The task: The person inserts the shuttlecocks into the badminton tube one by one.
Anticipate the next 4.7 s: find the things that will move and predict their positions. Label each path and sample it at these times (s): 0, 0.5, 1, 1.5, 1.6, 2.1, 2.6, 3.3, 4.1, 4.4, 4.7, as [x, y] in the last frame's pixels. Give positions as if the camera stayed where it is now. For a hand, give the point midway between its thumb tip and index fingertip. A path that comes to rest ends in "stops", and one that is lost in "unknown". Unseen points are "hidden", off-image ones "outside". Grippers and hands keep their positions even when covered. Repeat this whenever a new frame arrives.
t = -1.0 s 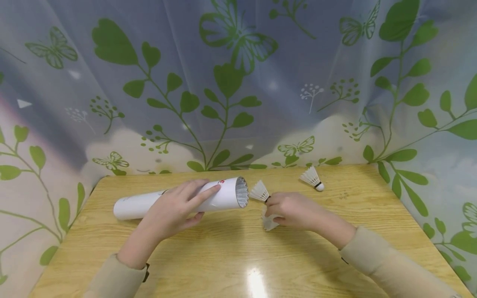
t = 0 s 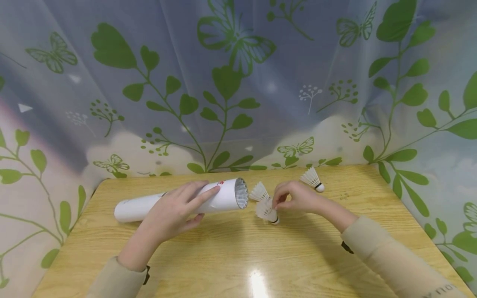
white feather shuttlecock: [268, 212] [269, 190] [266, 179] [259, 172] [256, 174] [245, 183] [243, 187] [241, 190] [240, 191] [240, 191] hidden
right hand: [273, 205] [278, 186] [277, 175] [275, 172] [272, 173] [255, 189] [249, 195] [242, 197] [242, 199] [246, 194] [254, 184]

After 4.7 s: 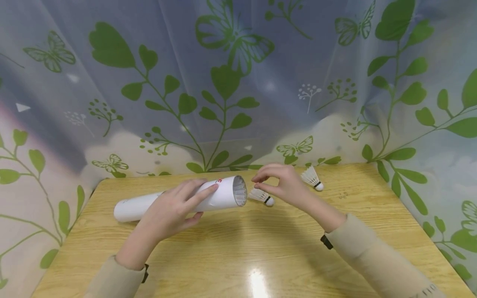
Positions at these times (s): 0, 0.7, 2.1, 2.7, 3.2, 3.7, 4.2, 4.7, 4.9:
white feather shuttlecock: [262, 195] [262, 195] [265, 197] [263, 182] [263, 167] [257, 168] [247, 180] [242, 185] [241, 187]
right hand: [254, 183] [260, 180] [264, 184] [268, 175] [272, 165] [268, 170] [255, 185] [246, 194] [244, 197]

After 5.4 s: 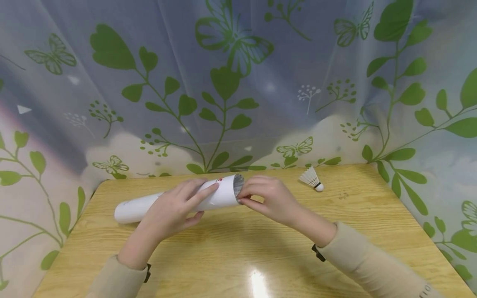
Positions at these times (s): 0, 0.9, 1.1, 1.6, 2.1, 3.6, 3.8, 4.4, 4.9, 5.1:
white feather shuttlecock: [312, 179] [312, 179] [312, 179] [312, 179] [312, 179] [313, 184] [314, 185] [314, 183] [298, 169] [289, 163]
right hand: [239, 198] [247, 194] [254, 186] [276, 169] [297, 165] [310, 171] [310, 173] [305, 173] [294, 160] [287, 156]

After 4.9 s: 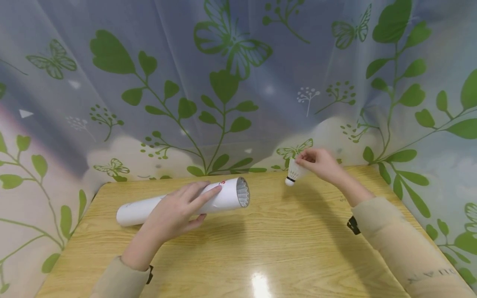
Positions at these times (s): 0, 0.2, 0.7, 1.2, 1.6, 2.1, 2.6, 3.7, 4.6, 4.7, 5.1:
white feather shuttlecock: [295, 171] [285, 167] [268, 167] [252, 175] [243, 183] [241, 187] [239, 189] [238, 191] hidden hidden hidden
left hand: [214, 199] [214, 198] [214, 198] [214, 197] [213, 197] [212, 197] [212, 197] [213, 198] [216, 199] [217, 200] [224, 203]
right hand: [294, 162] [287, 158] [272, 160] [259, 173] [250, 183] [249, 193] [244, 196] [240, 200] [256, 193] [260, 192] [278, 192]

